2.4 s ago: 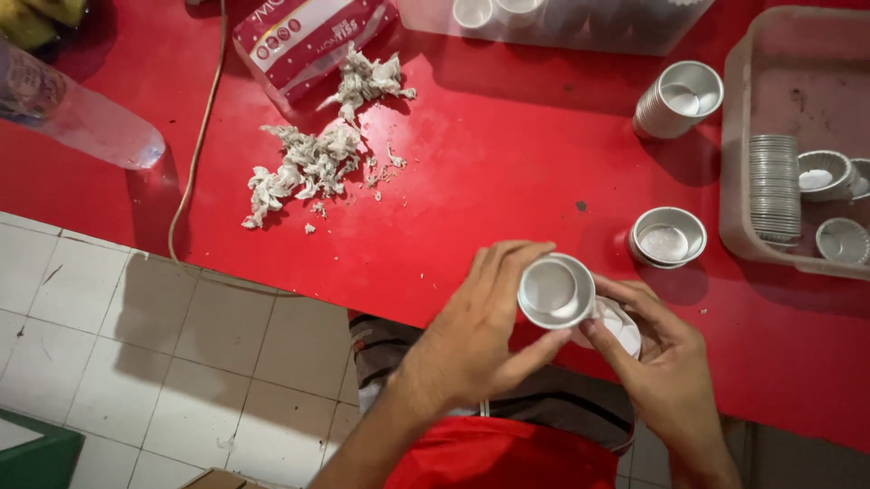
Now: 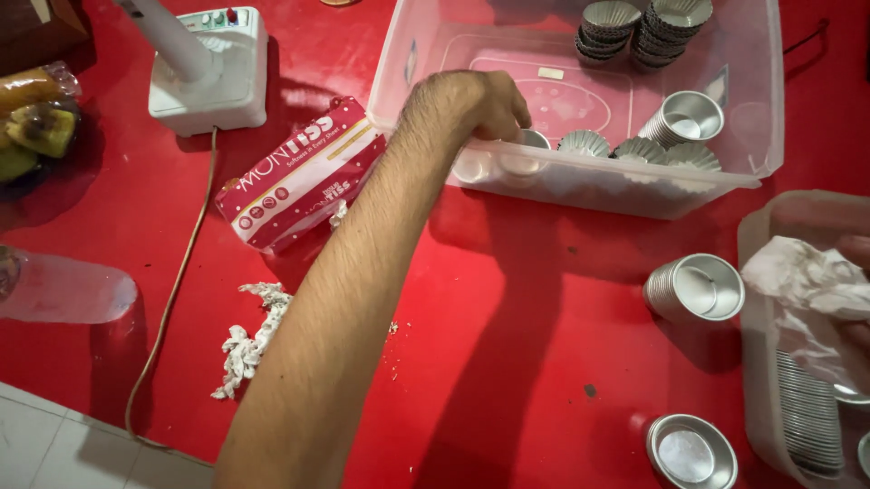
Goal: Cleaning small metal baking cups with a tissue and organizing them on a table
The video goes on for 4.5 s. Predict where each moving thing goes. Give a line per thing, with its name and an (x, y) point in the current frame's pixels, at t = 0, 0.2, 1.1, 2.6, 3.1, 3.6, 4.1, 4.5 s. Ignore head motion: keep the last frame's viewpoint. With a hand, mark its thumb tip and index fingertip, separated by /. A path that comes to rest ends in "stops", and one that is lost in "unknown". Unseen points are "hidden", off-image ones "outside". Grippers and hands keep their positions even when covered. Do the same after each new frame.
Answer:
crumpled white tissue: hidden hidden (840, 361) outside outside outside outside outside
small smooth metal baking cup: (526, 148) (525, 151) (520, 179) stops
small smooth metal baking cup: (692, 452) (692, 452) (691, 465) outside outside outside outside outside
left hand: (513, 141)/(528, 129) (494, 135)/(522, 128) (674, 486)/(663, 408) outside outside outside outside outside

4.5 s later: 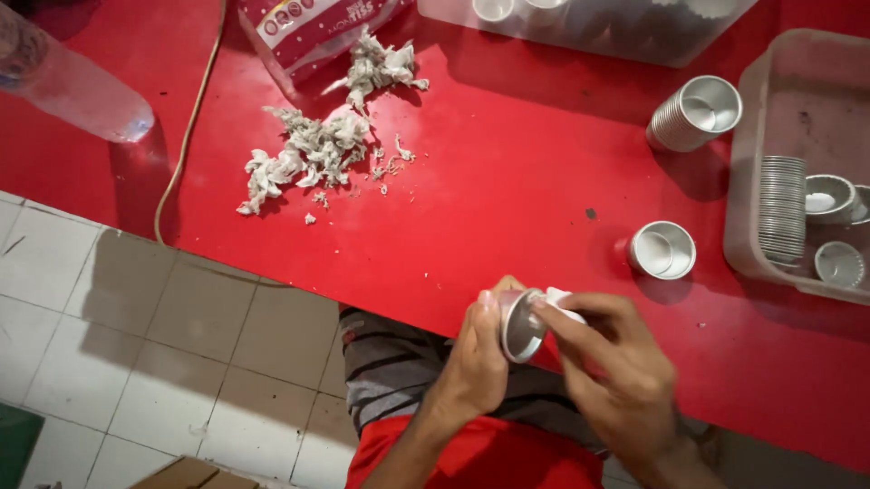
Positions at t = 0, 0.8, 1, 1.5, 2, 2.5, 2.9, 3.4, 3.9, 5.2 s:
crumpled white tissue: (560, 304) (542, 332) (528, 350) (558, 323) (512, 324) (537, 310) (541, 368) (523, 349) (563, 366) (570, 321)
small smooth metal baking cup: (521, 325) (527, 327) (527, 323) (533, 321) (541, 311) (523, 313) (532, 321) (512, 317) (479, 298) (535, 296)
left hand: (490, 291)/(531, 319) (494, 297)/(537, 318) (501, 300)/(548, 326) (500, 284)/(553, 310) (506, 290)/(543, 322) (482, 283)/(535, 302) (511, 308)/(545, 309) (464, 293)/(532, 304) (434, 282)/(492, 295) (533, 336)/(497, 301)
right hand: (558, 330)/(544, 308) (533, 322)/(534, 313) (527, 322)/(524, 318) (558, 347)/(557, 328) (535, 353)/(516, 348) (547, 339)/(537, 322) (541, 350)/(540, 329) (528, 329)/(528, 309) (568, 377)/(545, 366) (577, 331)/(577, 308)

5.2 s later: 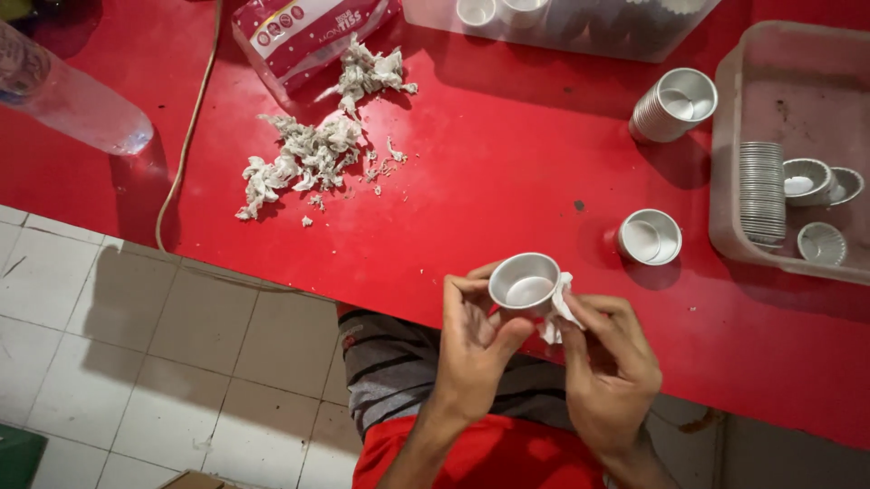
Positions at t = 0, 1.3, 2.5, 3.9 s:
crumpled white tissue: (560, 308) (548, 316) (545, 344) (564, 315)
small smooth metal baking cup: (525, 285) (519, 293) (534, 309) (537, 330)
left hand: (524, 322)/(490, 292) (524, 320)/(518, 282) (513, 299)/(542, 323) (508, 318)/(548, 330)
right hand: (568, 318)/(566, 296) (565, 336)/(549, 310) (550, 364)/(548, 336) (563, 308)/(536, 295)

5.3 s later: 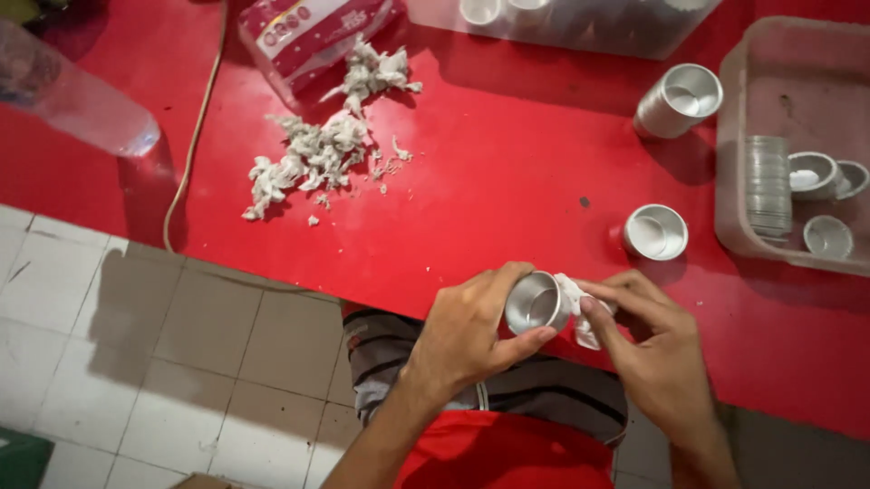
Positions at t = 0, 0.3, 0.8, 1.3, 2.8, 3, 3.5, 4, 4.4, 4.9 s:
crumpled white tissue: (583, 312) (586, 318) (593, 324) (603, 321) outside outside outside outside outside (746, 83)
small smooth metal baking cup: (536, 304) (549, 291) (557, 300) (548, 284) outside outside outside outside outside outside
left hand: (554, 330)/(532, 273) (574, 326)/(553, 236) (561, 325)/(548, 267) (546, 315)/(537, 251) outside outside outside outside outside outside
right hand: (582, 302)/(570, 280) (599, 300)/(581, 274) (594, 308)/(582, 283) (619, 322)/(613, 297) outside outside outside outside outside (765, 100)/(755, 80)

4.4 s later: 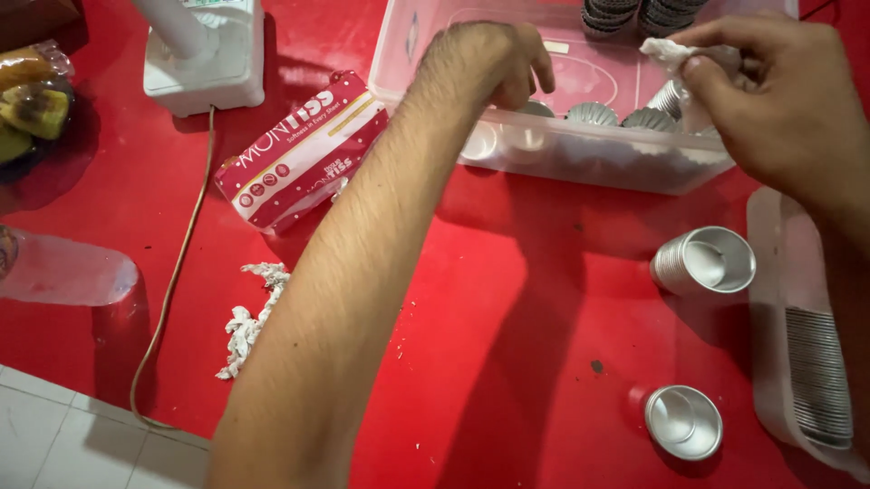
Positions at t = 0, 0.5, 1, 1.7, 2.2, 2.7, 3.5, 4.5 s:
crumpled white tissue: (680, 62) (790, 278) outside outside outside outside outside outside
small smooth metal baking cup: (684, 422) (684, 422) (687, 416) (677, 447) (681, 474) (680, 481) (692, 473) outside
left hand: (501, 86)/(545, 94) (580, 106)/(585, 69) (684, 458)/(680, 386) outside/(668, 423) outside/(664, 447) outside/(662, 466) outside/(668, 469) outside
right hand: (681, 61)/(667, 49) (815, 304)/(801, 276) outside/(736, 478) outside/(697, 422) outside/(682, 445) outside/(668, 463) outside/(708, 447) outside/(679, 473)

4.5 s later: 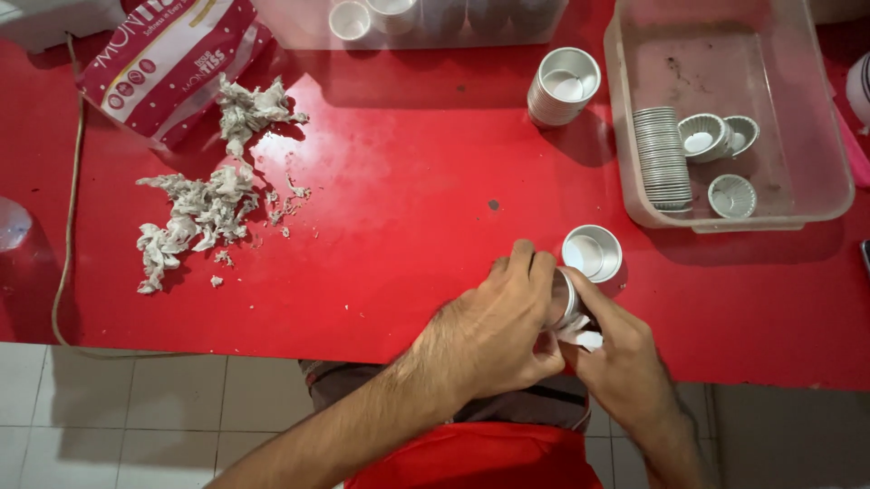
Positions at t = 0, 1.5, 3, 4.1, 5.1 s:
crumpled white tissue: (582, 334) (596, 349) (603, 349) (544, 324) (534, 318)
small smooth metal baking cup: (559, 299) (559, 320) (462, 292) (383, 262) (393, 244)
small smooth metal baking cup: hidden (580, 316) (591, 252) stops
left hand: (544, 338)/(536, 307) (546, 354)/(541, 303) (468, 324)/(445, 264) (367, 291)/(381, 247) (357, 257)/(416, 231)
right hand: (552, 334)/(565, 270) (557, 350)/(576, 287) (594, 333)/(597, 298) (540, 328)/(555, 317) (545, 327)/(550, 314)

